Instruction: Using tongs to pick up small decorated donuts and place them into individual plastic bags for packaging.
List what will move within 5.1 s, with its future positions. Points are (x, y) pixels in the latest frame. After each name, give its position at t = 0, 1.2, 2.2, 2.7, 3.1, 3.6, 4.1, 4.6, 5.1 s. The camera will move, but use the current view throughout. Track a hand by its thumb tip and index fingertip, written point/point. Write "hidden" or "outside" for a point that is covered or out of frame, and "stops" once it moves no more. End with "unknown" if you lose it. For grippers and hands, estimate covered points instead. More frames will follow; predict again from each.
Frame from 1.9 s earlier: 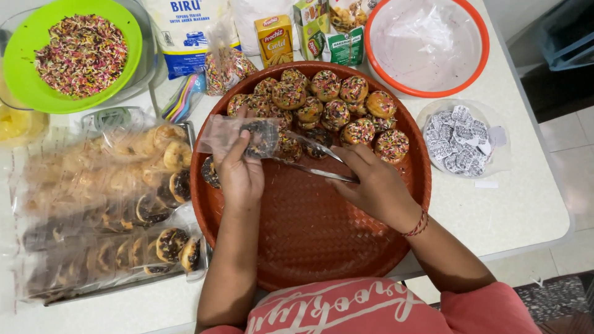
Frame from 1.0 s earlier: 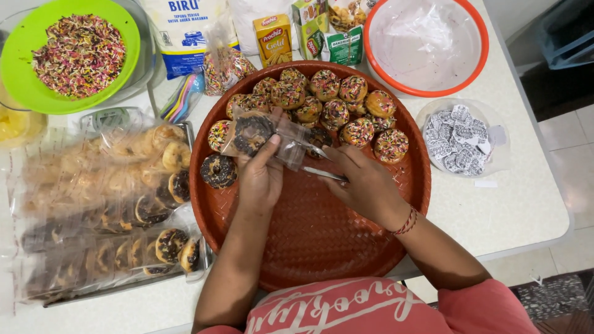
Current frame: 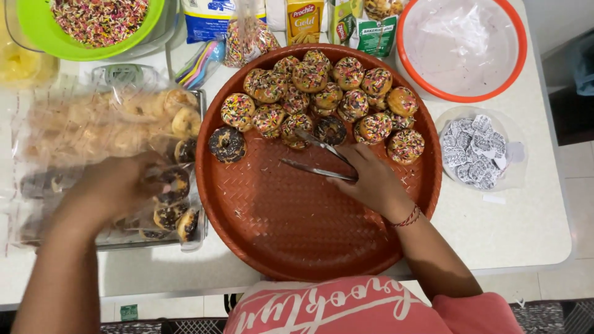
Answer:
metal tongs: (322, 159) (330, 179) (343, 180) stops
clear plastic bag: hidden hidden (437, 61) (425, 59) (328, 107) (328, 104) (322, 105) (321, 99) (304, 103)
left hand: (158, 194)/(166, 168) (275, 159)/(261, 142) (327, 133)/(329, 128) (333, 124)/(320, 99) (333, 111)/(332, 109) (319, 105)/(316, 107) (320, 111)/(313, 111) (315, 100)/(328, 97) (350, 130)/(356, 115)
right hand: (331, 177)/(334, 147) (329, 205)/(326, 166) (445, 64)/(438, 70) (434, 55)/(421, 57) (343, 112)/(335, 109) (348, 99)/(343, 92) (323, 117)/(325, 100) (316, 122)/(319, 124) (306, 135)/(313, 124)

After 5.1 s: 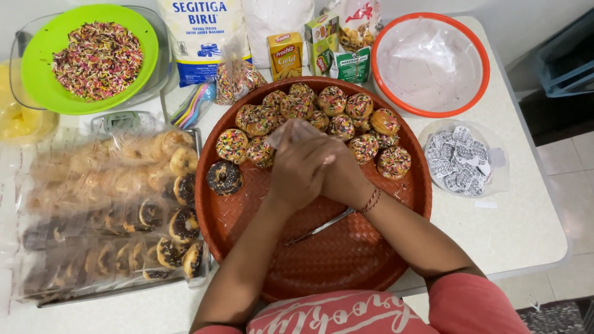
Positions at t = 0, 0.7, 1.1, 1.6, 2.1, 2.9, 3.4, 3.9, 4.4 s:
metal tongs: (327, 223) (327, 223) (313, 206) (349, 186) (344, 179) (328, 181) (325, 174) stops
clear plastic bag: (292, 135) (276, 145) (221, 135) (230, 136) (232, 137) (249, 138) (270, 140) (265, 133) (274, 135)
chocolate glazed donut: (321, 156) (321, 156) (321, 156) (321, 156) (321, 157) (285, 153) (280, 146) (278, 140) (272, 133)
left hand: (337, 156)/(341, 141) (258, 127)/(251, 115) (186, 132)/(181, 123) (192, 133)/(195, 120) (197, 131)/(202, 119) (212, 126)/(215, 114) (242, 124)/(232, 100) (265, 131)/(243, 104) (282, 134)/(262, 107)
right hand: (297, 163)/(303, 152) (300, 176)/(285, 166) (333, 245)/(318, 189) (358, 210)/(369, 185) (349, 200)/(366, 179) (339, 202)/(344, 169) (333, 194)/(337, 160) stops

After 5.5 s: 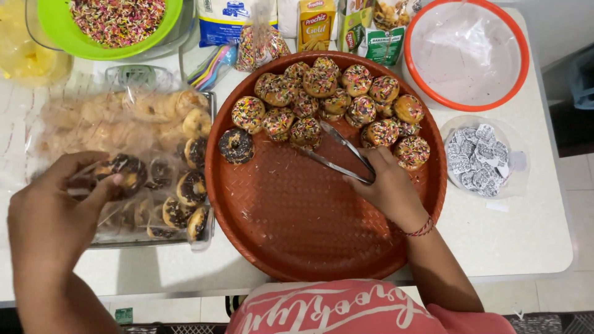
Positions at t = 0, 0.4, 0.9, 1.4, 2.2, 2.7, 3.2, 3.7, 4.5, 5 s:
metal tongs: (343, 157) (346, 156) (341, 156) (342, 156) (344, 157) (343, 155) (345, 154) (328, 185) stops
clear plastic bag: (113, 175) (155, 173) (143, 163) (162, 177) hidden hidden (168, 174) stops
chocolate glazed donut: (124, 174) (159, 172) (147, 163) (166, 178) hidden hidden (184, 175) stops
left hand: (118, 181)/(104, 160) (160, 174)/(156, 163) (145, 167)/(133, 156) (160, 179)/(155, 180) (155, 181)/(167, 180) (172, 167)/(186, 170) (210, 200)/(199, 175) (212, 208)/(199, 186) (223, 228)/(211, 196) (202, 213)/(195, 207)
right hand: (347, 180)/(355, 152) (349, 178)/(357, 150) (346, 180)/(355, 152) (347, 179)/(355, 151) (347, 179)/(356, 150) (346, 179)/(357, 151) (351, 179)/(360, 149) (336, 204)/(339, 173) stops

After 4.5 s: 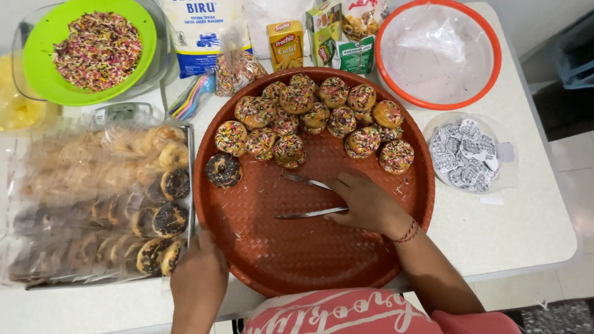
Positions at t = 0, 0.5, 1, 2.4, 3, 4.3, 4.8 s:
metal tongs: (316, 199) (316, 198) (316, 200) (330, 202) (330, 202) (316, 200) (306, 202)
clear plastic bag: hidden hidden hidden (420, 56) (424, 58) (266, 124) (313, 157)
left hand: (216, 252)/(202, 222) (197, 238)/(189, 233) (207, 243)/(203, 222) (279, 205)/(270, 196) (273, 202)/(277, 195) (253, 117)/(268, 128) (299, 150)/(307, 158)
right hand: (327, 217)/(327, 184) (327, 216)/(326, 183) (330, 218)/(326, 184) (407, 84)/(416, 59) (426, 58)/(428, 76) (331, 232)/(325, 177) (298, 208)/(308, 183)

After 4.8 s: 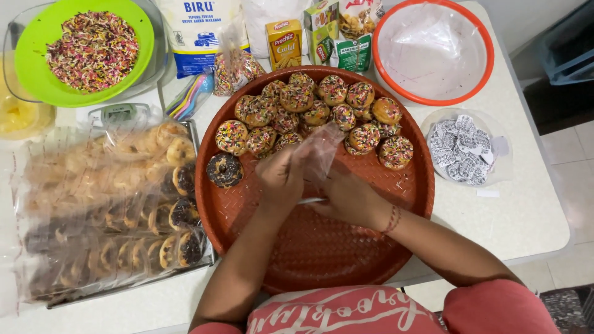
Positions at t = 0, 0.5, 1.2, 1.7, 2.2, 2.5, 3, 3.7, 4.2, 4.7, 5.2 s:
metal tongs: (312, 199) (247, 176) (245, 175) (318, 116) (328, 110) (326, 109) (325, 110) (326, 115) stops
clear plastic bag: (317, 153) (314, 147) (313, 148) (259, 108) (256, 93) (262, 93) (263, 94) (269, 98) (277, 103) (269, 98) (262, 101)
chocolate glazed donut: (225, 170) (225, 170) (222, 169) (277, 98) (286, 89) (287, 92) (288, 94) (289, 101) (282, 105) (280, 99) (278, 101)
left hand: (304, 147)/(311, 155) (296, 144)/(306, 149) (301, 142)/(307, 149) (260, 110)/(268, 116) (247, 96)/(251, 95) (247, 98)/(257, 98) (257, 97)/(261, 96) (259, 99)/(268, 94) (264, 117)/(293, 100) (277, 116)/(264, 75) (249, 98)/(260, 90)
right hand: (302, 205)/(311, 180) (280, 188)/(293, 179) (279, 186)/(283, 174) (324, 144)/(323, 116) (337, 134)/(338, 109) (337, 132)/(337, 110) (339, 133)/(338, 112) (339, 137)/(337, 114) (339, 137)/(337, 112) (338, 136)/(339, 107) (333, 138)/(334, 109)

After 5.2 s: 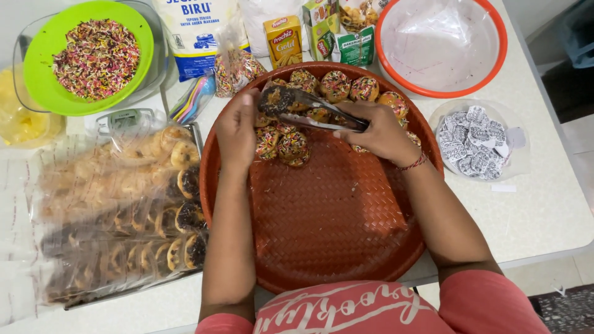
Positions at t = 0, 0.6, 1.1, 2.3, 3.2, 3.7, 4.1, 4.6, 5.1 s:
metal tongs: (320, 111) (317, 115) (310, 114) (306, 116) (305, 119) (305, 119) (307, 114) (307, 117) (304, 119)
clear plastic bag: (260, 100) (243, 102) (236, 95) (223, 90) (208, 96) (225, 100) (232, 96) stops
chocolate glazed donut: (275, 100) (280, 101) (273, 95) (258, 98) (256, 104) (253, 106) (259, 100) (259, 102) (256, 105)
left hand: (246, 98)/(257, 89) (272, 104)/(271, 89) (279, 105)/(271, 86) (245, 97)/(211, 101) (226, 101)/(228, 98) (236, 104)/(243, 103) (237, 108)/(240, 113) (252, 95)/(249, 94) (259, 103)/(248, 91)
right hand: (334, 136)/(334, 105) (329, 138)/(330, 108) (319, 139)/(323, 111) (320, 134)/(323, 109) (319, 138)/(319, 106) (320, 138)/(320, 109) (324, 132)/(324, 103) (320, 137)/(321, 107) (317, 139)/(319, 108)

